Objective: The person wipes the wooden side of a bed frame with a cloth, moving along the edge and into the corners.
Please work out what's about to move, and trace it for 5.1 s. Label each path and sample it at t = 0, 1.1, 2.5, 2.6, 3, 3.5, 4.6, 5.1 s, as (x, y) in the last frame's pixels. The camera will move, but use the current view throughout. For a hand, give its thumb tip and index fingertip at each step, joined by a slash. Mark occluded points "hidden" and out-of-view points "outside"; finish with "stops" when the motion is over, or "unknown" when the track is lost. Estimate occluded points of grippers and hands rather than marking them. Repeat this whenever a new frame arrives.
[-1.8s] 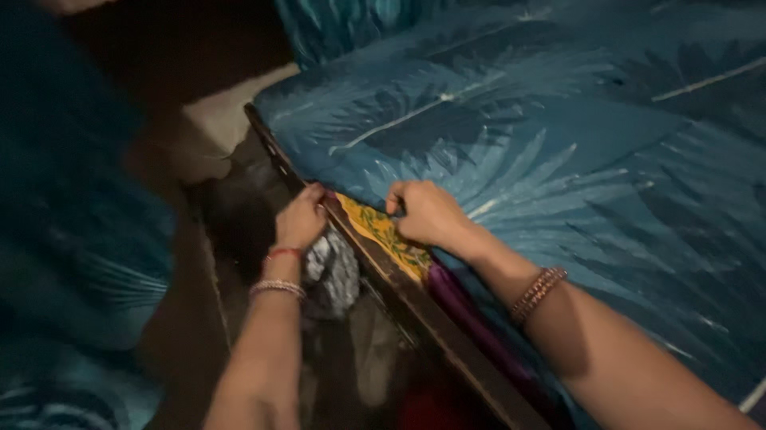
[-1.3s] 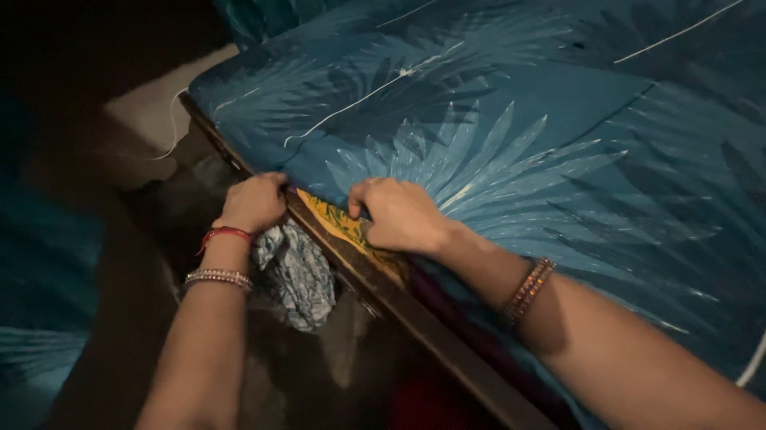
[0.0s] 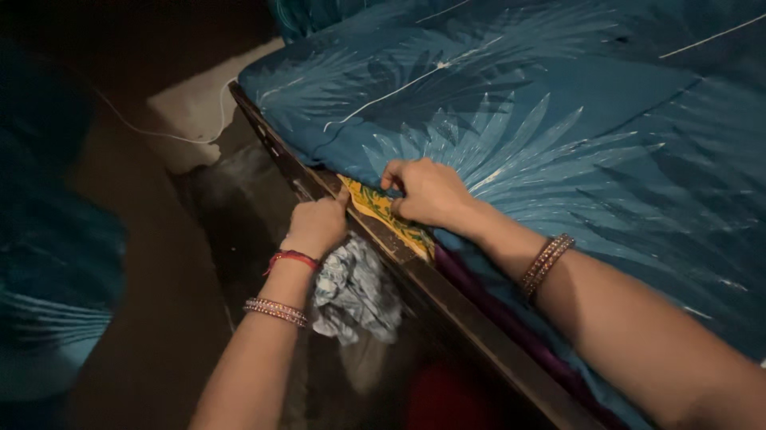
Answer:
white and blue patterned cloth: (354, 290) (350, 275) (328, 247) (329, 247) (348, 284) (333, 256) (362, 280) (369, 285)
blue leaf-print bedsheet: (545, 155) (554, 151) (542, 155) (542, 155) (545, 158) (547, 156) (564, 147) (573, 143)
left hand: (336, 214)/(342, 190) (335, 215)/(332, 183) (311, 178)/(309, 181) (315, 178)/(310, 186) (323, 211)/(333, 180) (328, 183)/(330, 179) (333, 195)/(332, 190) (340, 191)/(338, 191)
right hand: (395, 207)/(388, 185) (391, 196)/(389, 180) (395, 201)/(390, 186) (394, 202)/(389, 186) (397, 203)/(394, 188) (395, 205)/(390, 191) (388, 193)/(384, 180) (395, 194)/(390, 182)

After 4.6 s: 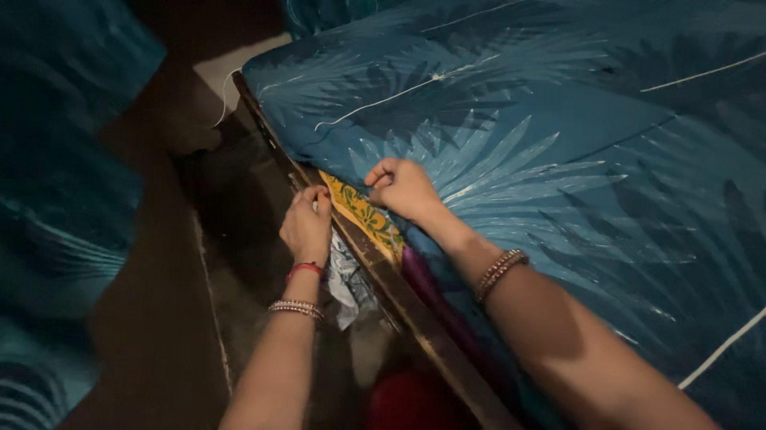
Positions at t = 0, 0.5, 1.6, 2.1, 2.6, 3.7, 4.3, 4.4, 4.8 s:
white and blue patterned cloth: (345, 277) (353, 282) (335, 274) (363, 259) (361, 287) (343, 224) (370, 273) (380, 277) (386, 282)
yellow floral fabric: (365, 216) (365, 216) (365, 216) (365, 216) (365, 216) (382, 211) (362, 186) stops
left hand: (323, 194)/(324, 189) (332, 190)/(331, 190) (284, 182)/(299, 191) (353, 213)/(317, 188) (336, 243)/(338, 230) (349, 195)/(313, 175) (392, 255)/(368, 218) (406, 271)/(385, 230) (415, 279)/(394, 234)
right hand: (375, 196)/(372, 184) (381, 197)/(378, 186) (382, 194)/(378, 182) (381, 195)/(378, 184) (371, 216)/(372, 209) (388, 179)/(391, 174) (389, 184)/(392, 172) (389, 184)/(390, 175) (387, 188)/(386, 180)

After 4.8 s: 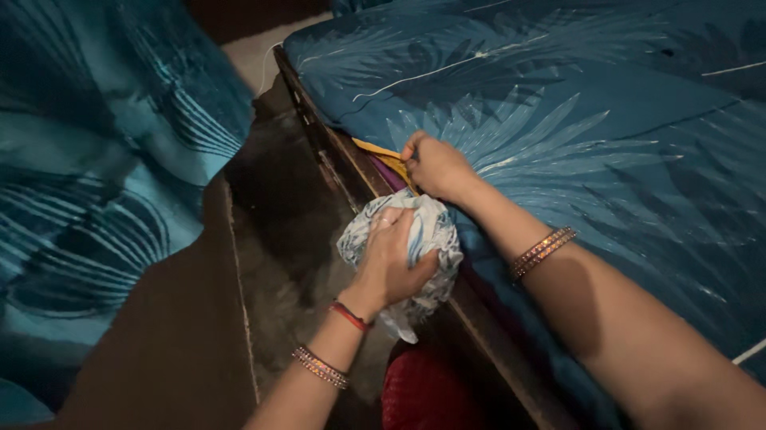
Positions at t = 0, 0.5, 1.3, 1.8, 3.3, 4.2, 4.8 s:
white and blue patterned cloth: (403, 253) (411, 256) (418, 261) (450, 306) (366, 203) (413, 257) (405, 252)
yellow floral fabric: (388, 159) (391, 158) (390, 165) (401, 179) (425, 189) (382, 153) (381, 157)
left hand: (433, 253)/(416, 207) (446, 238)/(421, 205) (460, 264)/(427, 234) (483, 340)/(474, 281) (382, 180)/(353, 157) (429, 260)/(418, 223) (429, 265)/(418, 220)
right hand: (411, 164)/(410, 156) (413, 168)/(411, 162) (393, 182)/(404, 164) (403, 184)/(409, 167) (411, 164)/(420, 152) (413, 181)/(418, 172) (419, 192)/(422, 180)

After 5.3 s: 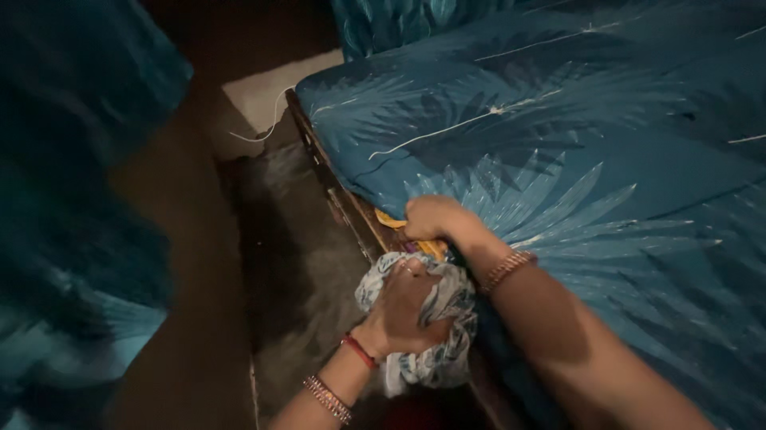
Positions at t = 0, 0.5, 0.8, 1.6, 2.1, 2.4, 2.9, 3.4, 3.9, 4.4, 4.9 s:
white and blue patterned cloth: (421, 317) (419, 321) (417, 328) (412, 322) (393, 299) (370, 253) (355, 205) (334, 187) (341, 201) (366, 226) (356, 211)
blue leaf-print bedsheet: (580, 191) (575, 191) (573, 194) (589, 192) (578, 189) (561, 192) (544, 187) (531, 187) (529, 196) (536, 199) (535, 201)
yellow floral fabric: (413, 236) (410, 233) (412, 236) (406, 241) (408, 233) (413, 253) (422, 253) (419, 253) (420, 261) (427, 270) (427, 270)
left hand: (442, 326)/(443, 282) (435, 331)/(436, 289) (441, 332)/(440, 290) (431, 345)/(442, 308) (405, 320)/(409, 291) (376, 256)/(376, 228) (362, 199)/(358, 183) (343, 173)/(330, 168) (350, 186)/(346, 172) (373, 222)/(369, 199) (367, 208)/(359, 183)
right hand: (399, 240)/(422, 235) (391, 231)/(418, 236) (390, 229)/(421, 237) (393, 241)/(413, 233) (390, 232)/(407, 224) (398, 218)/(411, 220) (392, 203)/(390, 185) (387, 208)/(388, 190) (381, 206)/(382, 183) (386, 210)/(374, 179) (382, 212)/(374, 181)

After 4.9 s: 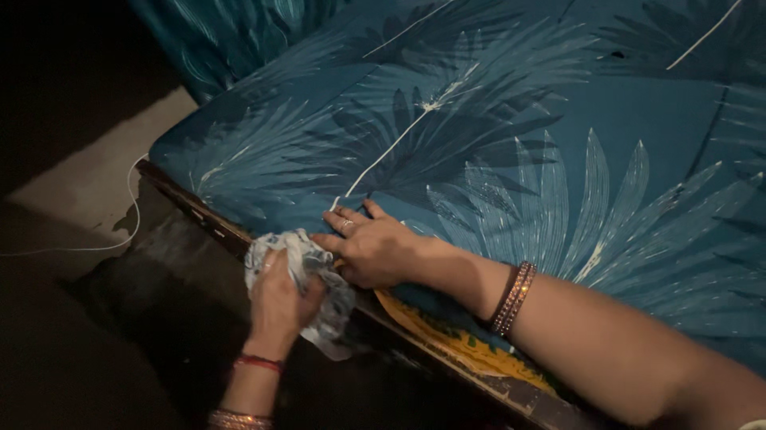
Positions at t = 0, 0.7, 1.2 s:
white and blue patterned cloth: (302, 284) (272, 259) (275, 266)
left hand: (317, 275)/(291, 244) (282, 238)/(269, 225) (290, 229)/(276, 213)

